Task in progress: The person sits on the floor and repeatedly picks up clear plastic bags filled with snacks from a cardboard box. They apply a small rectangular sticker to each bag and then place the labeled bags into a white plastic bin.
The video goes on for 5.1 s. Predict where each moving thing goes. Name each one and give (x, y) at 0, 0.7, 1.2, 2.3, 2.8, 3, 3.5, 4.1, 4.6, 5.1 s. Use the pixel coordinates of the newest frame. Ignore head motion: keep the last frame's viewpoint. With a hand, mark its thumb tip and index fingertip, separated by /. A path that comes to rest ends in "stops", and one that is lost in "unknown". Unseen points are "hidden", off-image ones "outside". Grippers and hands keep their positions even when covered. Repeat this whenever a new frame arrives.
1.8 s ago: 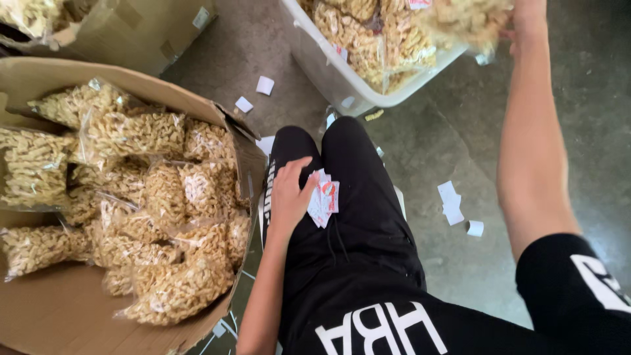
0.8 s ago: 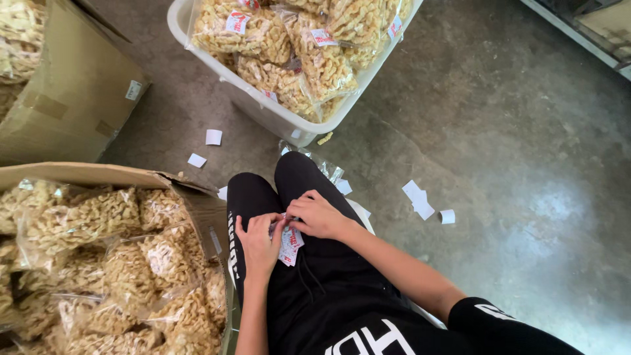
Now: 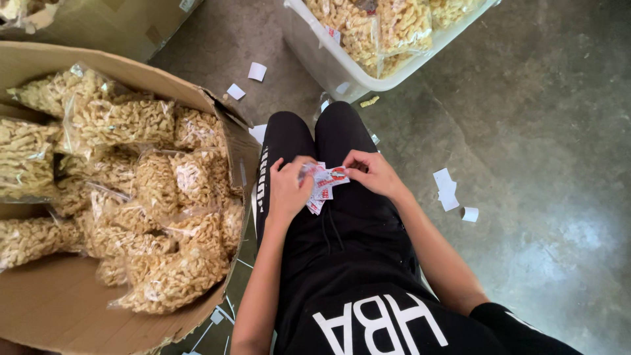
clear bag of snacks: (177, 279) (177, 279) (177, 279) (155, 287) (195, 185) (252, 163) (284, 132) (319, 162) (339, 161) (342, 169)
red and white sticker: (333, 177) (333, 184) (346, 182) (331, 164) (299, 95) (313, 92) (368, 90) (370, 108) (422, 87) (502, 48)
left hand: (308, 172)/(311, 162) (341, 177)/(340, 173) (339, 181)/(344, 172) (203, 280)/(183, 243) (167, 177)/(148, 166) (264, 168)/(215, 123) (296, 161)/(256, 130) (296, 157)/(237, 127) (338, 198)/(296, 140) (334, 213)/(299, 156)
right hand: (345, 171)/(345, 170) (349, 177)/(351, 174) (354, 175)/(350, 174) (350, 173)/(344, 161) (304, 183)/(314, 106) (303, 186)/(320, 106) (359, 161)/(375, 105) (412, 171)/(361, 122) (392, 176)/(422, 108) (419, 126)/(490, 69)

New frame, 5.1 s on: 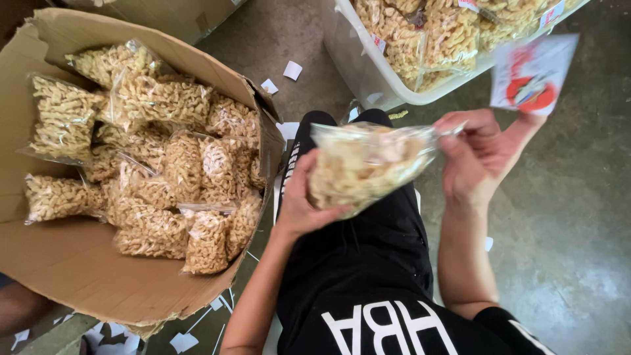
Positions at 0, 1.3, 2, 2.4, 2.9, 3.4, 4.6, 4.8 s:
clear bag of snacks: (367, 168) (335, 143) outside hidden hidden hidden hidden hidden
red and white sticker: (532, 74) (350, 167) hidden hidden hidden hidden hidden hidden
red and white sticker: hidden hidden hidden hidden (353, 176) (350, 172) (350, 154) (349, 151)
left hand: (348, 214)/(322, 155) (340, 164)/(312, 142) (340, 173)/(330, 153) (339, 184)/(339, 159) (359, 184)/(352, 161) (358, 171)/(356, 163) (326, 163)/(323, 160) (272, 178)/(256, 167)
right hand: (443, 139)/(519, 93) (353, 164)/(364, 156) (427, 13)/outside (353, 190)/(355, 173) (364, 178)/(365, 170) (368, 172)/(368, 170) (376, 178)/(382, 151) (358, 160)/(359, 152)

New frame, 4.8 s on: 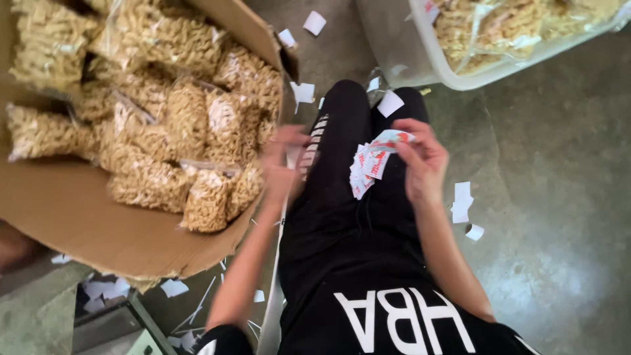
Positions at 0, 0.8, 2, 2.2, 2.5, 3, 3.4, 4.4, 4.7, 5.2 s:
clear bag of snacks: (207, 200) (211, 204) (403, 137) (370, 146) (378, 136) (372, 145) (362, 143) hidden hidden hidden
red and white sticker: (392, 139) (408, 124) (497, 88) (491, 82) (504, 87) (378, 157) (365, 146) hidden hidden hidden
red and white sticker: hidden hidden hidden hidden hidden hidden hidden (369, 167) (378, 172) (375, 187)
left hand: (300, 154)/(285, 139) (226, 196)/(196, 184) (367, 178)/(339, 124) (353, 169)/(344, 131) (373, 162)/(340, 111) (346, 146)/(336, 107) (351, 133)/(331, 105) (373, 170)/(372, 148) (380, 167)/(380, 158) (385, 185)/(381, 180)
right hand: (401, 150)/(404, 141) (413, 160)/(422, 137) (401, 171)/(470, 116) (406, 174)/(467, 109) (441, 156)/(491, 120) (399, 157)/(399, 158) (395, 150)/(417, 152) (385, 170)/(382, 166) (390, 168)/(392, 166) (391, 182)/(394, 180)

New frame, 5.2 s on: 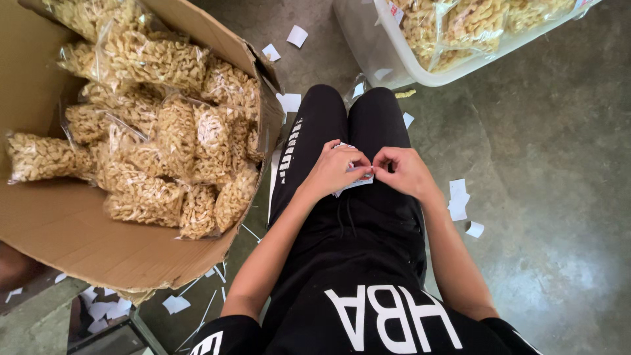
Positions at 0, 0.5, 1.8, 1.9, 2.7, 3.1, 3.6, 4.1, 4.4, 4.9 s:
clear bag of snacks: (212, 141) (212, 141) (212, 116) (216, 119) (204, 93) (326, 135) (255, 36) hidden hidden hidden
red and white sticker: (359, 176) (369, 167) (377, 174) (378, 169) (358, 154) (342, 145) (258, 23) hidden hidden hidden
left hand: (367, 172)/(364, 168) (373, 172)/(375, 162) (232, 142)/(197, 138) (235, 144)/(204, 138) (226, 124)/(218, 107) (317, 131)/(297, 98) (246, 14)/(233, 3) (287, 10)/outside (360, 146)/(361, 133) (370, 151)/(370, 146)
right hand: (375, 170)/(377, 168) (379, 170)/(380, 166) (392, 186)/(391, 174) (391, 182)/(391, 170) (365, 160)/(363, 153) (356, 142)/(357, 142) (389, 134)/(400, 124) (364, 153)/(371, 130) (370, 143)/(373, 140) (379, 153)/(380, 150)

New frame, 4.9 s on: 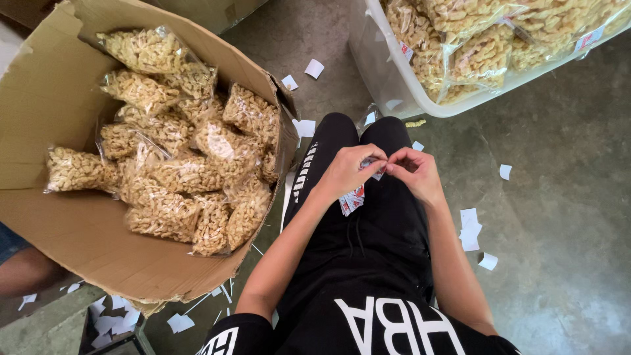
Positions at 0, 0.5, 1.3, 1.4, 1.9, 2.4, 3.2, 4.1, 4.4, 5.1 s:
clear bag of snacks: (227, 148) (227, 148) (227, 148) (227, 148) (227, 148) (179, 117) (367, 132) (375, 134) (374, 135) (359, 146)
red and white sticker: (374, 168) (379, 173) (389, 169) (373, 174) (362, 148) (376, 99) (433, 59) (458, 55) (477, 75) (360, 156)
left hand: (381, 164)/(381, 160) (389, 172)/(390, 166) (378, 161)/(379, 159) (374, 162)/(375, 158) (237, 144)/(258, 157) (206, 136)/(211, 141) (363, 179)/(343, 115) (369, 153)/(349, 114) (367, 154)/(341, 111) (350, 158)/(327, 126)
right hand: (389, 168)/(390, 165) (394, 171)/(394, 167) (452, 166)/(456, 162) (431, 160)/(436, 146) (379, 162)/(378, 152) (372, 150)/(384, 106) (382, 179)/(391, 115) (403, 148)/(447, 80) (468, 116)/(476, 91) (377, 152)/(397, 159)

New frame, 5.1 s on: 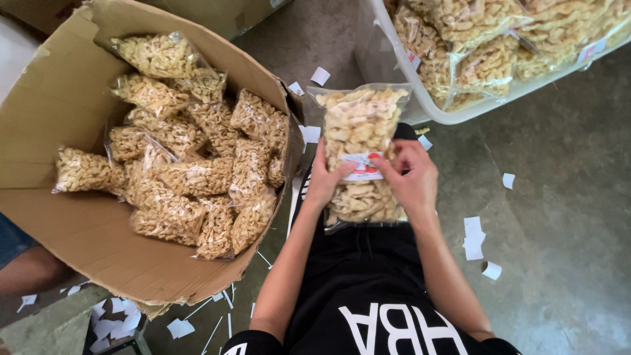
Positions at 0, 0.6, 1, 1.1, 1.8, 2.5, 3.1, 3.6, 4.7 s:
clear bag of snacks: (249, 172) (249, 172) (249, 172) (249, 172) (249, 172) (249, 172) (249, 172) (246, 173) (337, 176)
red and white sticker: hidden hidden hidden (356, 179) (368, 189) (373, 189) (371, 152) (375, 128) (410, 84)
left hand: (353, 167)/(331, 136) (243, 20)/(231, 8) (346, 163)/(345, 148) (363, 181)/(361, 165) (376, 184)/(376, 180) (373, 192)/(384, 179) (350, 155)/(346, 152) (245, 186)/(236, 194) (342, 201)/(285, 162)
right hand: (379, 162)/(399, 169) (377, 180)/(379, 172) (363, 184)/(366, 180) (368, 182)/(369, 180) (383, 190)/(384, 186) (383, 189)/(381, 187) (391, 175)/(398, 155) (387, 151)/(388, 137) (356, 196)/(398, 112)

